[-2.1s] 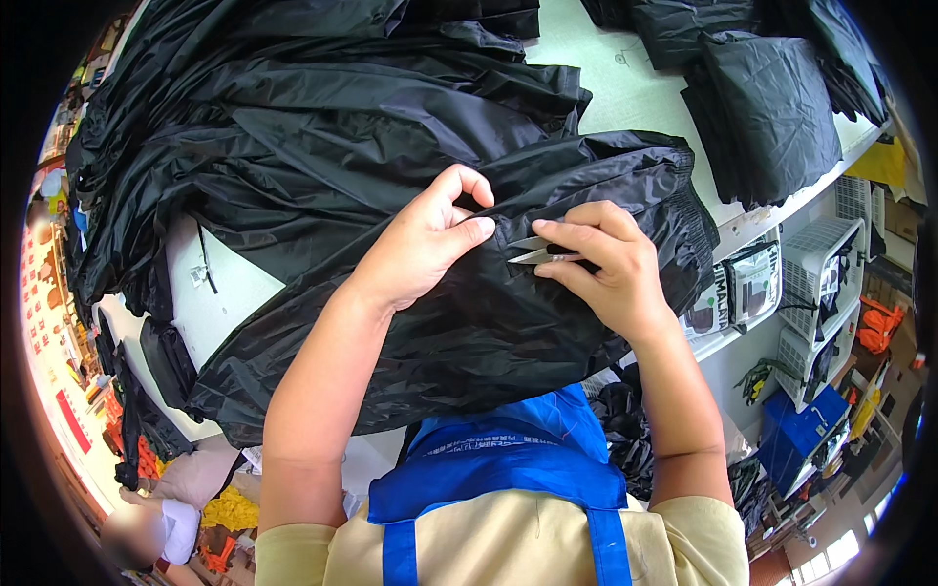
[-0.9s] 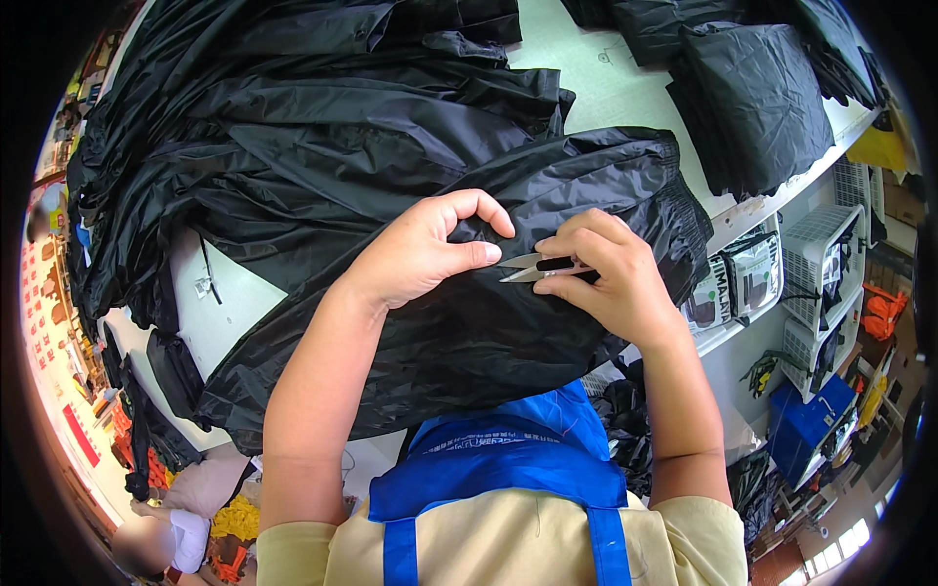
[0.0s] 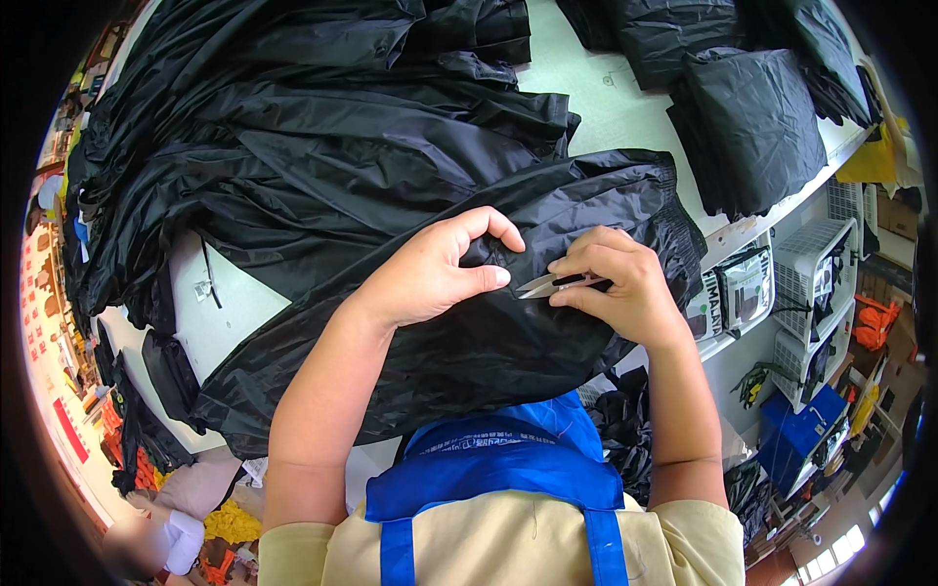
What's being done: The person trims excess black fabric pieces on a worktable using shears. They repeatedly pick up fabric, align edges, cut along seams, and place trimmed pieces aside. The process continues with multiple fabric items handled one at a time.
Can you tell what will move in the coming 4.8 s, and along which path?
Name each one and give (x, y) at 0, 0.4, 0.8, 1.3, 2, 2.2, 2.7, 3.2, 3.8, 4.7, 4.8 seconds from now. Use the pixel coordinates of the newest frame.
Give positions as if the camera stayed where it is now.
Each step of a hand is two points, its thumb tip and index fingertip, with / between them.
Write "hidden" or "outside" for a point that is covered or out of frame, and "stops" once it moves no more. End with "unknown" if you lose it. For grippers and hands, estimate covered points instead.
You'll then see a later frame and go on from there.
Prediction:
thread snips: (557, 284) (551, 284) (558, 283) (561, 284) (582, 223) (566, 220) (593, 411) (595, 411) (563, 340) (581, 344) (575, 347)
black rain pants: (476, 331) (478, 326) (475, 330) (487, 338) (481, 262) (482, 283) (477, 342) (486, 326) (483, 321) (492, 328) (493, 328)
left hand: (508, 283)/(517, 254) (507, 281)/(516, 251) (492, 294)/(507, 277) (509, 302)/(500, 291) (510, 317)/(545, 292) (474, 286)/(464, 209) (472, 385)/(483, 390) (512, 372)/(531, 365) (518, 365)/(511, 387) (518, 373)/(508, 395) (517, 372)/(508, 395)
right hand: (559, 299)/(563, 271) (551, 298)/(555, 273) (559, 299)/(564, 269) (560, 300)/(565, 271) (569, 255)/(563, 154) (569, 232)/(560, 199) (608, 403)/(590, 374) (598, 386)/(597, 376) (552, 342)/(540, 326) (573, 369)/(585, 335) (566, 372)/(579, 337)

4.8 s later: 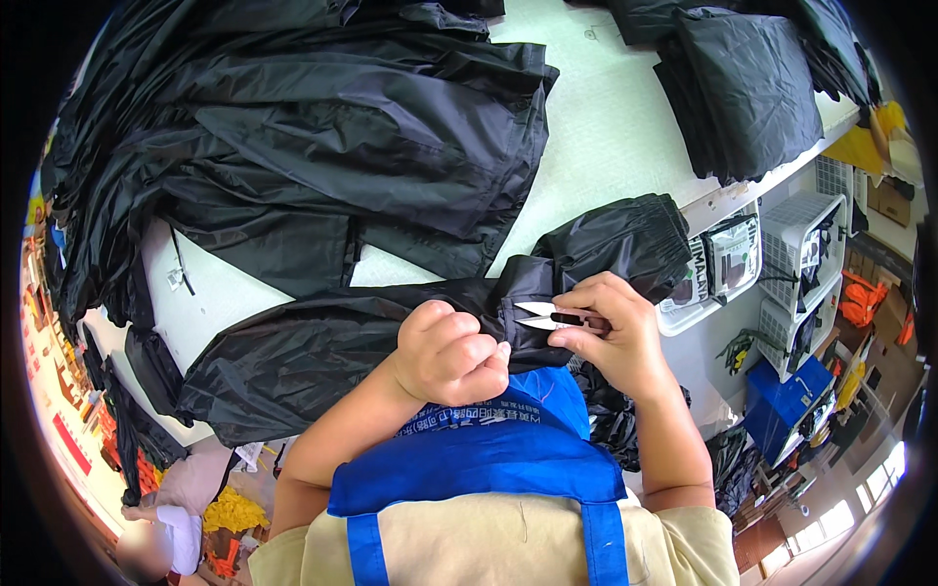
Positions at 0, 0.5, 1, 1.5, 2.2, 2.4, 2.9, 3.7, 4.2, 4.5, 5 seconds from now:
thread snips: (558, 316) (532, 307) (609, 94) (596, 99) stops
black rain pants: (469, 297) (466, 299) (488, 309) (463, 296) (297, 360) (299, 357) (275, 379) (291, 354) (323, 334) (338, 333) (377, 310)
left hand: (497, 344)/(487, 370) (497, 346)/(489, 368) (474, 251)/(480, 234) (462, 281)/(457, 254) (217, 393)/(196, 396) (243, 419)/(235, 419) (215, 456)/(213, 453) (196, 387)/(199, 390) (249, 364)/(228, 344) (267, 393)/(236, 379) (348, 397)/(336, 389)
right hand: (549, 343)/(562, 306) (537, 324)/(546, 299) (630, 115)/(642, 80) (679, 159)/(727, 126) (553, 190)/(561, 142) (550, 180)/(564, 133) (562, 160)/(574, 117) (560, 165)/(574, 123) (552, 177)/(560, 132) (522, 180)/(542, 131) (554, 343)/(529, 345)

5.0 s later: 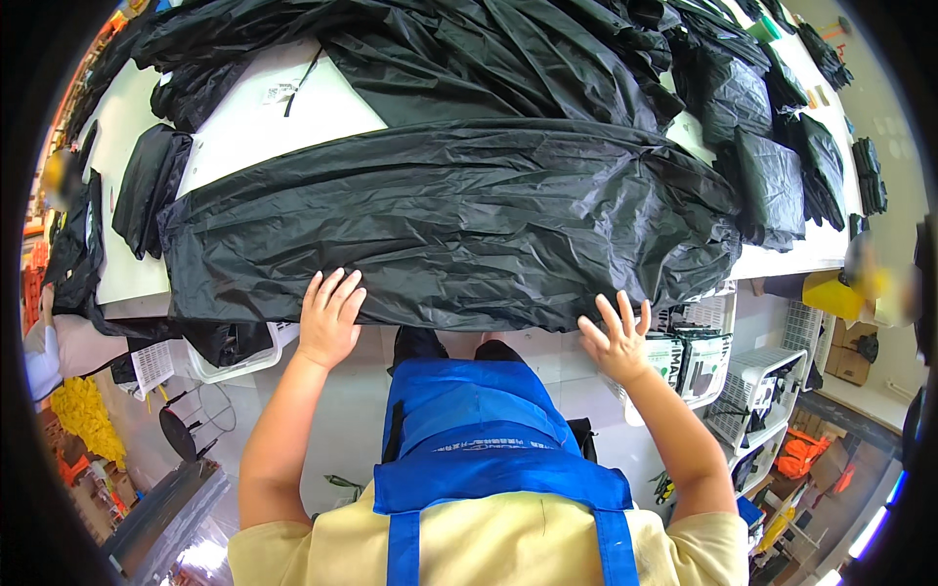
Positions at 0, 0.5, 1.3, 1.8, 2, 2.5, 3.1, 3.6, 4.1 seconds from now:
black rain pants: (462, 231) (448, 219) (433, 224) (482, 208) (499, 208) (510, 222) (529, 200) (349, 207) (365, 231)
left hand: (354, 318)/(362, 291) (208, 305)/(212, 295) (146, 302)/(146, 297) (464, 237)/(478, 207) (458, 243)/(474, 209) (437, 251)/(451, 220) (543, 267)/(541, 237) (408, 307)/(398, 279) (279, 262)/(258, 241)
right hand: (589, 337)/(578, 321) (633, 293)/(617, 275) (604, 211)/(624, 218) (609, 214)/(629, 218) (685, 268)/(706, 222) (724, 257)/(722, 254) (839, 235)/(790, 181) (423, 285)/(416, 201) (605, 278)/(608, 266)

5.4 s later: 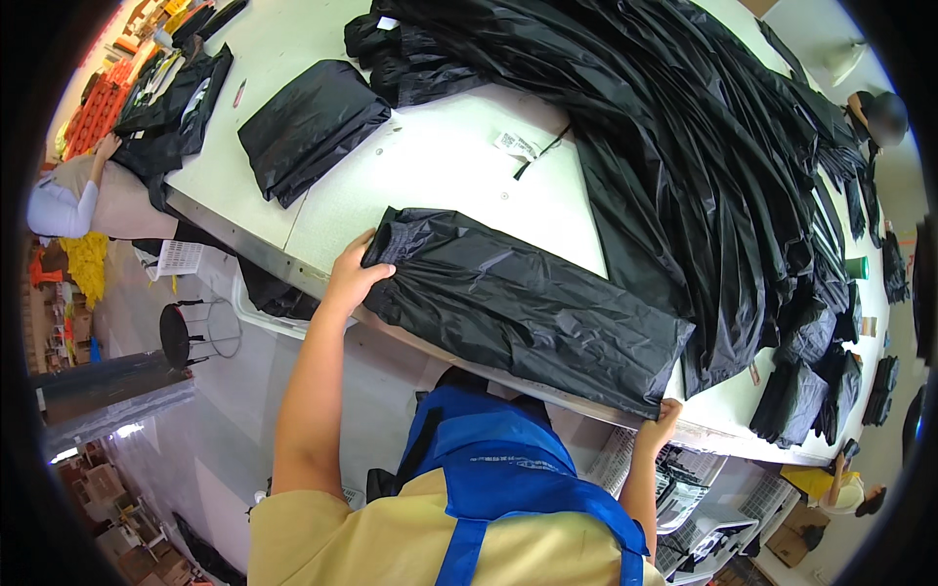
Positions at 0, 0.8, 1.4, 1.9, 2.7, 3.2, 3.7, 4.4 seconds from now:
black rain pants: (520, 308) (534, 310) (539, 315) (516, 287) (289, 82) (301, 123) (286, 119) (286, 119)
black rain garment: hidden hidden hidden hidden hidden (569, 34) (575, 9) (433, 459)
left hand: (388, 268)/(380, 241) (494, 306)/(495, 259) (561, 331)/(558, 286) (451, 276)/(440, 241) (221, 137)/(244, 133) (258, 149)/(273, 158) (366, 140)/(372, 131) (302, 299)/(341, 271)
right hand: (652, 412)/(660, 403) (599, 342)/(626, 313) (664, 395)/(668, 377) (493, 346)/(528, 288) (448, 119)/(396, 135) (651, 92)/(689, 79) (791, 176)/(781, 156) (494, 421)/(479, 385)

